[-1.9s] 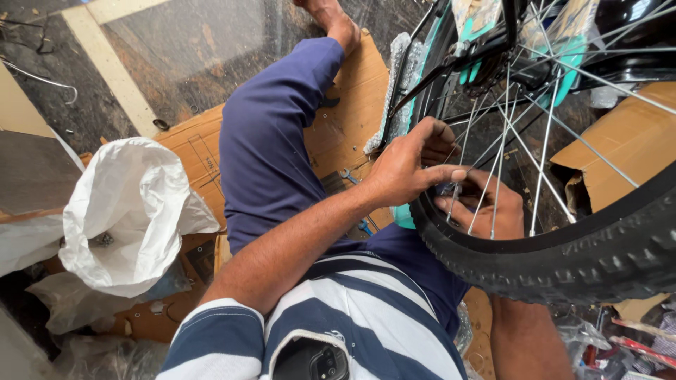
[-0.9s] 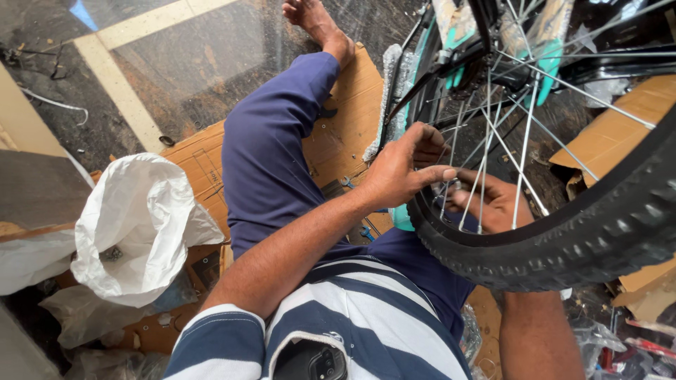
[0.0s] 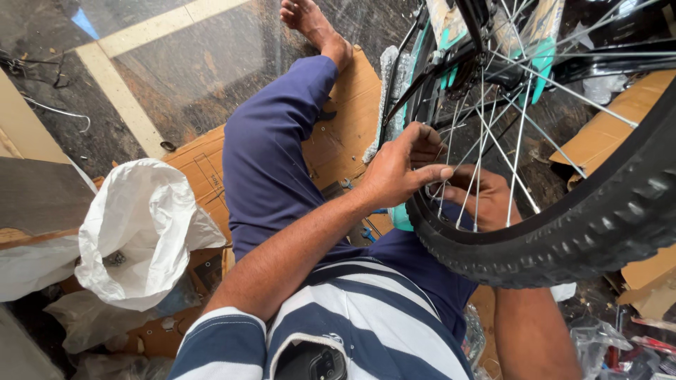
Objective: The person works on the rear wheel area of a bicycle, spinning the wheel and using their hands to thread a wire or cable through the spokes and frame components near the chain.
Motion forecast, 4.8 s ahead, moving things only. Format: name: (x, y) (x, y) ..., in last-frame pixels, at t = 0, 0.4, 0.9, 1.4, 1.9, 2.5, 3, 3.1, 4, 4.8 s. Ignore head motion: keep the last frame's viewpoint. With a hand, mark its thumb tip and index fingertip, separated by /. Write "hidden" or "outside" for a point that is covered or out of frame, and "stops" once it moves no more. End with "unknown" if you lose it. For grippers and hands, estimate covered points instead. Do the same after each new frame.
small round metal spoke wrench: (436, 190) (459, 177) (447, 190) (437, 193) (436, 194) (442, 191) (436, 185) (444, 181) hidden hidden
left hand: (448, 172)/(435, 143) (451, 168)/(440, 138) (457, 172)/(434, 116) (458, 173)/(436, 118) (459, 176)/(437, 120) (461, 179)/(439, 123) (413, 140)/(407, 130) (394, 119)/(385, 113) (407, 118)/(390, 110) (406, 117)/(388, 111)
right hand: (446, 191)/(444, 175) (461, 179)/(458, 168) (440, 188)/(444, 179) (442, 190)/(442, 175) (445, 184)/(437, 182) (435, 197)/(443, 188) (431, 196)/(435, 172) (438, 189)/(445, 168) (524, 173)/(521, 165) (457, 214)/(454, 207)

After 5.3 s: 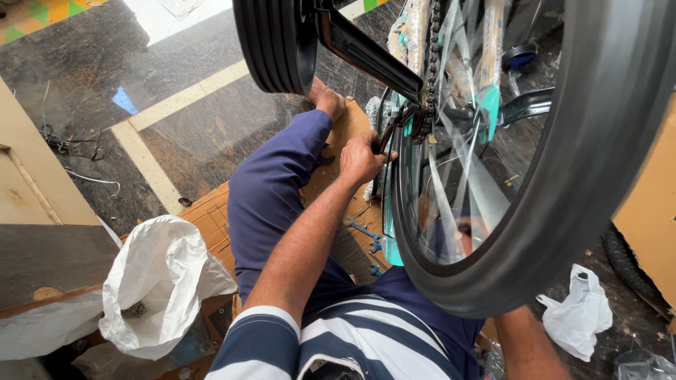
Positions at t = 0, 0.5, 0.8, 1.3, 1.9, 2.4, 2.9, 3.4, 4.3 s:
right hand: (456, 235)/(456, 224) (465, 223)/(466, 206) (445, 238)/(448, 215) (443, 256)/(439, 236) (414, 277)/(420, 262) (405, 285)/(415, 266) (401, 280)/(417, 258) (403, 280)/(420, 255) (398, 302)/(425, 259)

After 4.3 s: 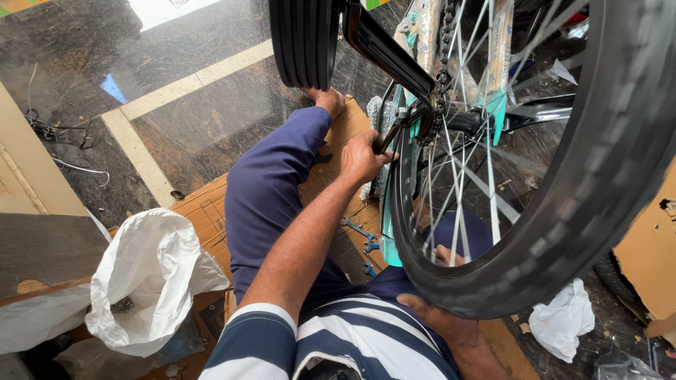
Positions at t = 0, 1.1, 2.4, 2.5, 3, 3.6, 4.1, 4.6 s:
bicycle rear wheel with black knobby tire: (509, 146) (510, 150) (497, 154) (497, 154) (499, 154) (500, 152) (495, 153) (501, 157)
left hand: (396, 156)/(378, 153) (388, 162)/(378, 153) (433, 203)/(424, 181) (432, 203)/(423, 181) (434, 204)/(423, 183) (434, 203)/(424, 184) (434, 206)/(424, 186) (439, 210)/(428, 189)
right hand: (396, 301)/(424, 260) (457, 275)/(454, 254) (439, 229)/(428, 213) (437, 231)/(428, 210) (432, 220)/(426, 211) (437, 229)/(436, 209) (435, 226)/(429, 207) (447, 229)/(442, 212)

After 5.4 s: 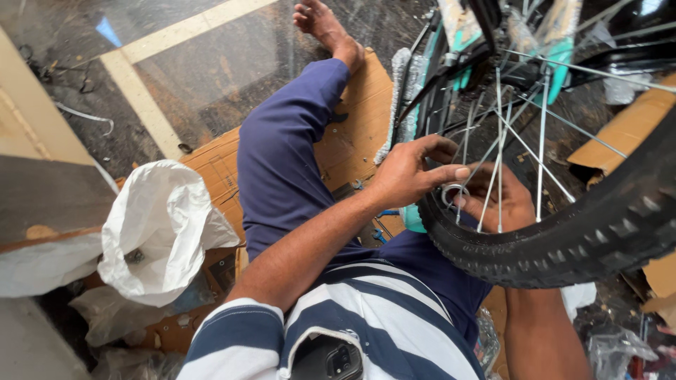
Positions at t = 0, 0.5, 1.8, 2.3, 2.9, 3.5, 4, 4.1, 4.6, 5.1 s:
bicycle rear wheel with black knobby tire: (533, 121) (538, 124) (537, 127) (535, 125) (538, 118) (574, 116) (543, 122) (543, 121) (555, 113) (550, 112)
small round metal spoke wrench: (454, 195) (460, 193) (452, 196) (450, 196) (494, 171) hidden hidden hidden (670, 220) hidden
left hand: (465, 173)/(453, 151) (461, 176)/(454, 157) (464, 183)/(448, 134) (466, 183)/(448, 133) (411, 123)/(400, 103) (423, 116)/(403, 109) (422, 114)/(400, 109) stops
right hand: (457, 199)/(463, 177) (470, 191)/(466, 179) (457, 193)/(455, 180) (449, 196)/(460, 177) (495, 188)/(495, 174) (489, 279)/(541, 230) (453, 244)/(481, 217) (455, 240)/(482, 214) (454, 244)/(484, 216) (422, 250)/(444, 230)

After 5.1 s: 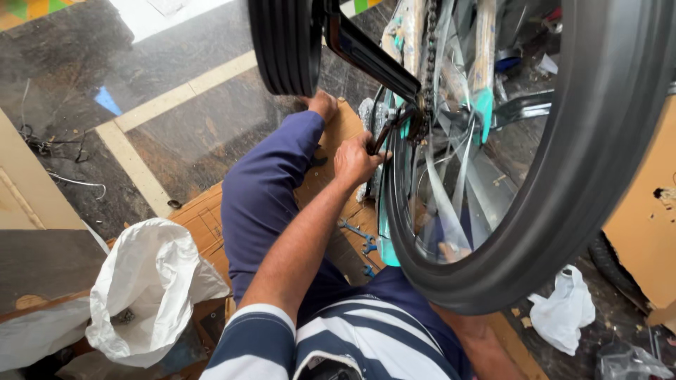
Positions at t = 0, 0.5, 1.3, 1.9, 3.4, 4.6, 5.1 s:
bicycle rear wheel with black knobby tire: (496, 142) (499, 143) (497, 144) (498, 144) (496, 142) (484, 157) (481, 149)
small round metal spoke wrench: hidden hidden (432, 250) (433, 252) (434, 247) (432, 227) (427, 220)
left hand: (392, 153)/(373, 150) (392, 155)/(372, 153) (391, 156)/(372, 155) (391, 156)/(372, 154) (390, 155)/(373, 153) (429, 208)/(412, 165) (427, 204)/(410, 166)
right hand: (406, 280)/(424, 259) (395, 287)/(414, 262) (387, 281)/(409, 257) (394, 273)/(408, 257) (387, 280)/(411, 253) (443, 229)/(437, 214) (425, 230)/(428, 214)

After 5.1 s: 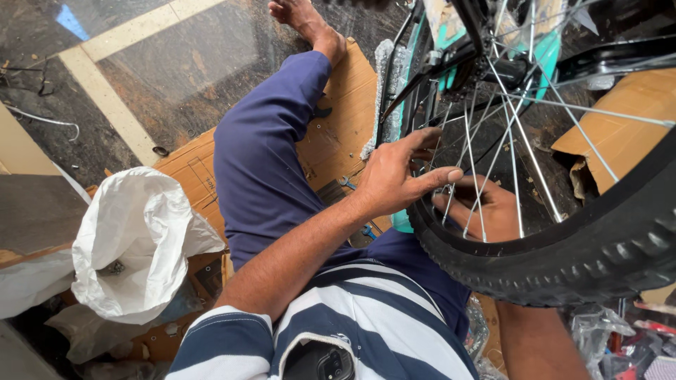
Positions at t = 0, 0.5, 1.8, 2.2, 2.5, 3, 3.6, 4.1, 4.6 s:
small round metal spoke wrench: (445, 191) (441, 199) (437, 199) (446, 206) (445, 203) (452, 192) (437, 184) (433, 185) (431, 184)
left hand: (456, 176)/(437, 131) (457, 180)/(439, 133) (444, 158)/(434, 132) (440, 159)/(440, 141) (439, 155)/(439, 138) (440, 159)/(439, 141) stops
right hand: (442, 202)/(446, 185) (455, 195)/(449, 184) (447, 202)/(447, 186) (455, 195)/(444, 188) (457, 191)/(451, 183) (461, 183)/(457, 173) (431, 192)/(431, 173) (435, 191)/(441, 172) (442, 189)/(437, 170)

